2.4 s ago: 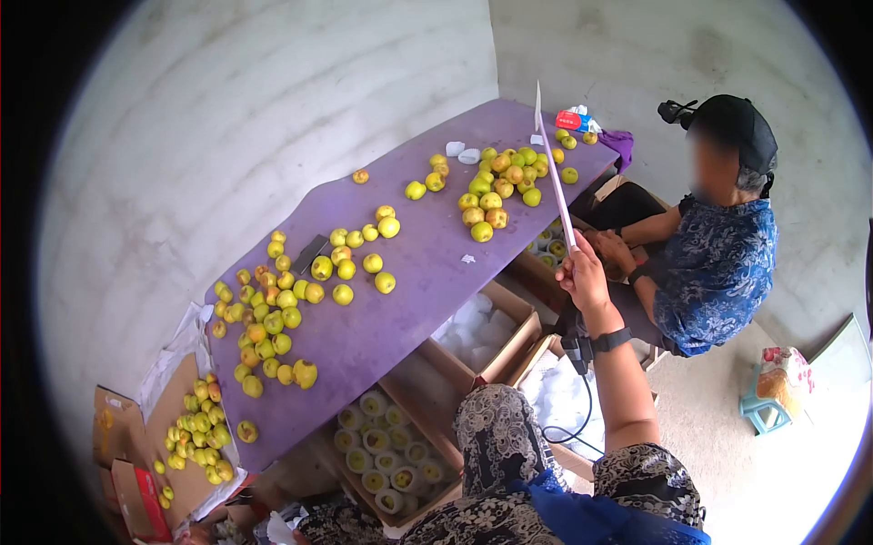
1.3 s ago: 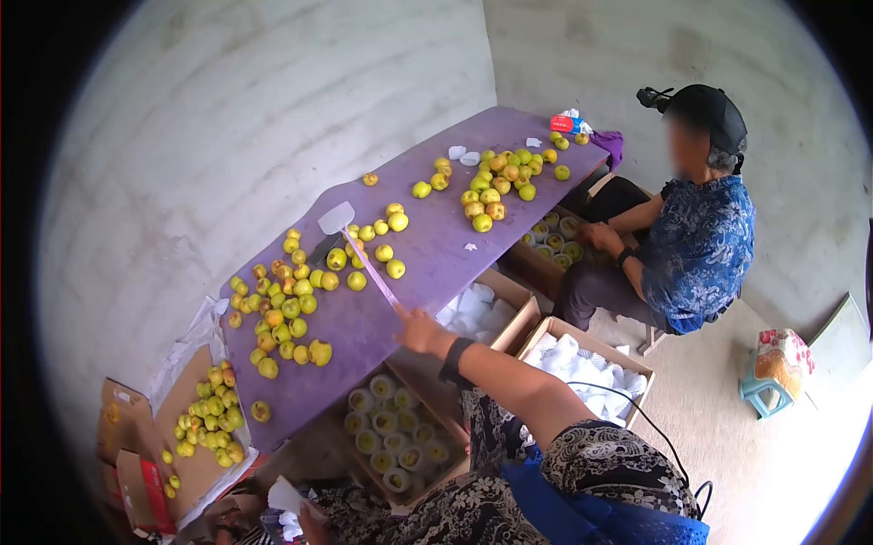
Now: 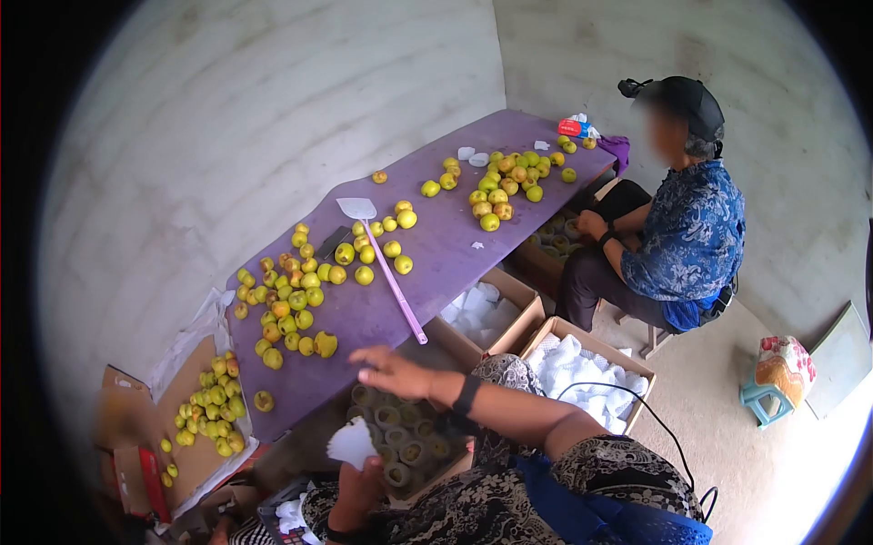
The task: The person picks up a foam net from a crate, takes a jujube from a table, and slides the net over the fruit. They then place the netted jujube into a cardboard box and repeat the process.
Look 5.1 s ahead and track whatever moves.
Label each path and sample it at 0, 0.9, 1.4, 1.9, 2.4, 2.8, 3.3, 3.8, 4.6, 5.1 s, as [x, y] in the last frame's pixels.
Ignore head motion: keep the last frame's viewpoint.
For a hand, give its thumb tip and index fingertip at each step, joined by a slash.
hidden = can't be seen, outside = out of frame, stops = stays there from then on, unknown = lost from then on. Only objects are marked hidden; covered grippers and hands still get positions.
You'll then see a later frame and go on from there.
pink fly swatter: [386, 270] [455, 178] [495, 163] [496, 162] [463, 172] [387, 230] [370, 267] stops
white foam net sleeve: [352, 443] [357, 454] [357, 463] [364, 467] [363, 465] [357, 463] [339, 463] [334, 467] [344, 472] [342, 461]
left hand: [376, 456]/[382, 460] [376, 467]/[385, 473] [375, 477]/[381, 481] [376, 478]/[382, 486] [376, 476]/[382, 481] [373, 472]/[380, 477] [360, 475]/[373, 474] [381, 453]/[383, 450] [381, 463]/[372, 449] [358, 478]/[360, 470]
right hand: [363, 378]/[362, 368] [439, 212]/[435, 217] [480, 168]/[478, 173] [483, 167]/[481, 173] [453, 190]/[451, 194] [397, 272]/[398, 275] [371, 363]/[374, 334] [338, 474]/[330, 473] [334, 484]/[341, 485] [327, 464]/[323, 462]

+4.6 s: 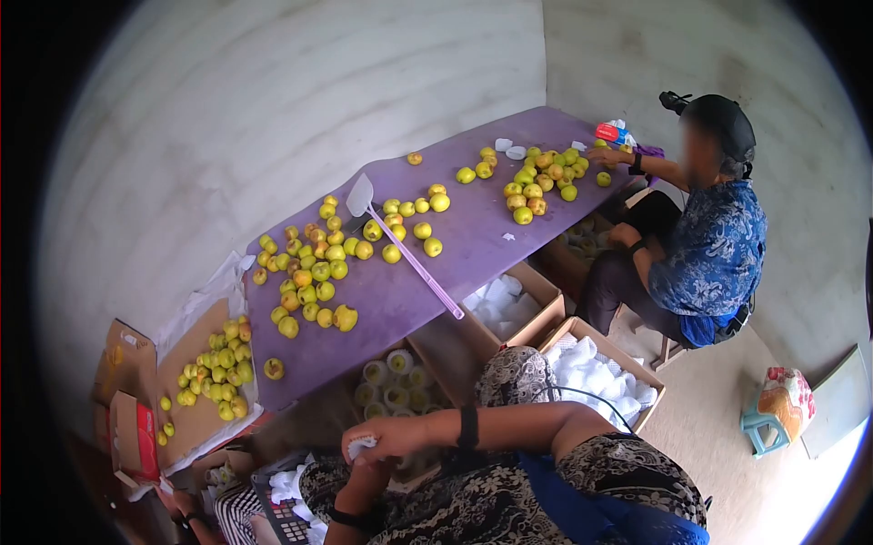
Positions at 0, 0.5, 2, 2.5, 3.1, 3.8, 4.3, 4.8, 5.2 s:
white foam net sleeve: [360, 447] [359, 436] [337, 443] [341, 445] [337, 451] [343, 468] [344, 471] [320, 477] [323, 474]
left hand: [396, 442]/[389, 427] [371, 455]/[373, 447] [351, 459]/[335, 447] [342, 459]/[335, 449] [345, 457]/[335, 450] [327, 472]/[320, 467] [337, 479]/[328, 470] [304, 484]/[300, 479] [305, 485]/[301, 481]
right hand: [351, 458]/[357, 460] [345, 437]/[340, 435] [353, 454]/[348, 445] [352, 441]/[350, 432] [351, 457]/[347, 448] [348, 456]/[346, 450] [341, 467]/[340, 461] [362, 435]/[360, 429] [351, 352]/[345, 349]

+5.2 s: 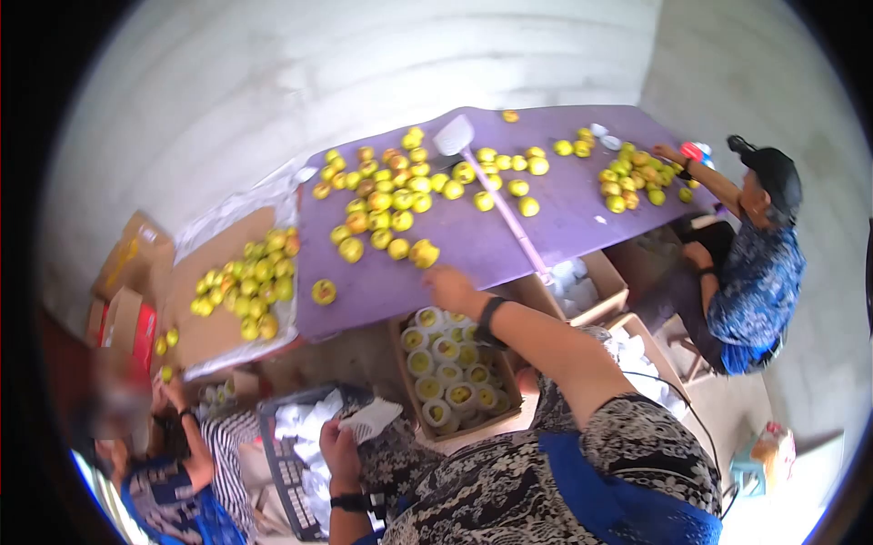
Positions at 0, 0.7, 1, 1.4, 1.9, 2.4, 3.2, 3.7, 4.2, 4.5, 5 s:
white foam net sleeve: [371, 418] [365, 417] [365, 416] [367, 416] [370, 415] [378, 419] [380, 423] [381, 425] [391, 379] [409, 373] [412, 387]
yellow-green jujube: [351, 249] [351, 249] [351, 249] [349, 252] [378, 284] [444, 323] [467, 326] [465, 330] [455, 329] [458, 341] [429, 361]
right hand: [433, 289]/[426, 285] [421, 236]/[415, 230] [379, 251]/[372, 235] [353, 255]/[339, 242] [382, 298]/[382, 267] [457, 332]/[448, 312] [486, 333]/[474, 313] [483, 337]/[470, 316] [477, 340]/[459, 312] [486, 345]/[442, 332] [448, 377]/[418, 345]

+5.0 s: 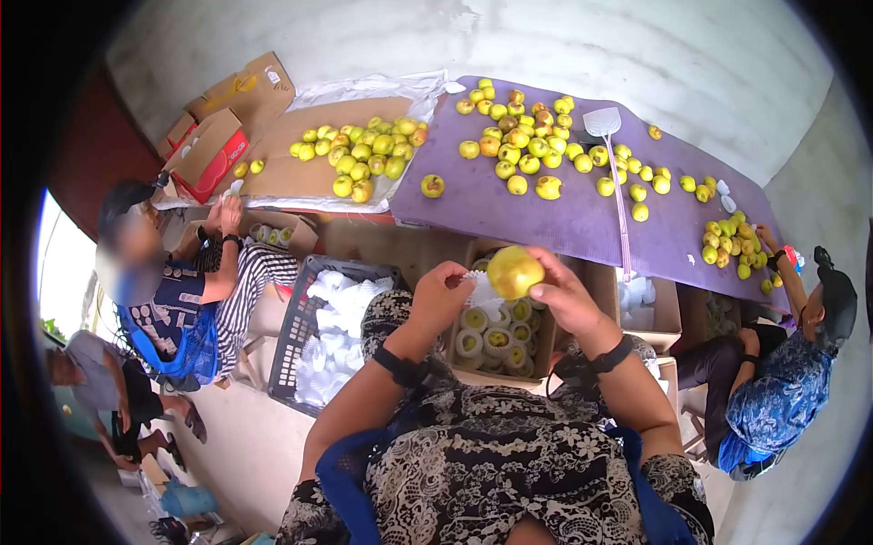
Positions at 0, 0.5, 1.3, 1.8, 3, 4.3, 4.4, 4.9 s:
white foam net sleeve: [482, 292] [463, 300] [487, 273] [500, 259] [433, 247] [436, 266] [438, 266] [445, 266]
yellow-green jujube: [514, 272] [484, 300] [513, 291] [519, 273] [455, 267] [451, 284] stops
left hand: [473, 282]/[471, 279] [461, 279]/[465, 281] [480, 299]/[478, 281] [498, 293]/[498, 291] [411, 273]/[460, 254] [421, 295]/[462, 265] [428, 297]/[467, 267] [442, 303]/[464, 262]
right hand: [531, 287]/[517, 251] [496, 308]/[488, 279] [506, 320]/[507, 269] [510, 301]/[525, 258] [449, 304]/[482, 251] [474, 305]/[476, 268] [474, 306]/[476, 271] [483, 302]/[486, 280]

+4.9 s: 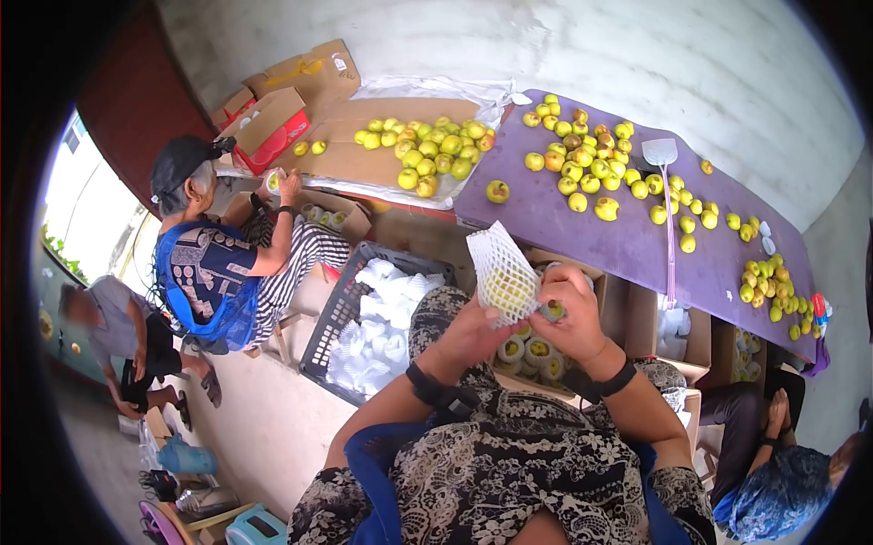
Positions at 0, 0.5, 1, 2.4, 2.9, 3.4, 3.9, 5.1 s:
white foam net sleeve: [503, 274] [509, 270] [511, 286] [511, 290] [522, 300] [521, 294] [519, 293] [574, 323]
yellow-green jujube: [510, 290] [514, 289] [505, 293] [505, 297] [529, 303] [525, 293] [522, 288] [574, 323]
left hand: [497, 309]/[522, 273] [530, 315]/[508, 264] [518, 320]/[502, 263] [512, 317]/[509, 269] [537, 339]/[533, 283] [526, 331]/[501, 272] [529, 324]/[498, 268] [471, 301]/[476, 289]
right hand: [533, 313]/[541, 293] [543, 311]/[549, 293] [554, 278]/[540, 264] [537, 301]/[529, 287] [533, 329]/[519, 290] [533, 319]/[528, 266] [550, 326]/[537, 299] [571, 333]/[579, 311]

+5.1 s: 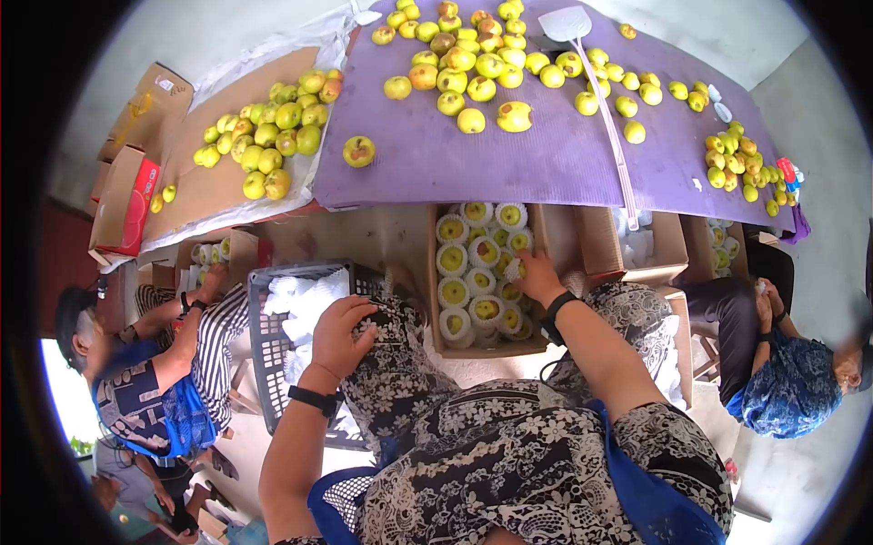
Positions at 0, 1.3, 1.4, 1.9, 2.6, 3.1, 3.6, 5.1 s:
white foam net sleeve: hidden hidden [332, 297] [278, 325] [432, 416] [410, 415] [431, 411] [463, 451]
left hand: [372, 329]/[372, 310] [340, 306]/[341, 298] [343, 303]/[342, 295] [283, 339]/[261, 340] [375, 407]/[390, 393] [392, 394]/[393, 385] [398, 427]/[370, 376] [488, 429]/[502, 408]
right hand: [517, 284]/[518, 254] [526, 314]/[527, 300] [520, 320]/[521, 307] [431, 339]/[420, 316] [469, 390]/[451, 381] [451, 454]/[432, 413] [473, 402]/[449, 380] [452, 494]/[430, 483]

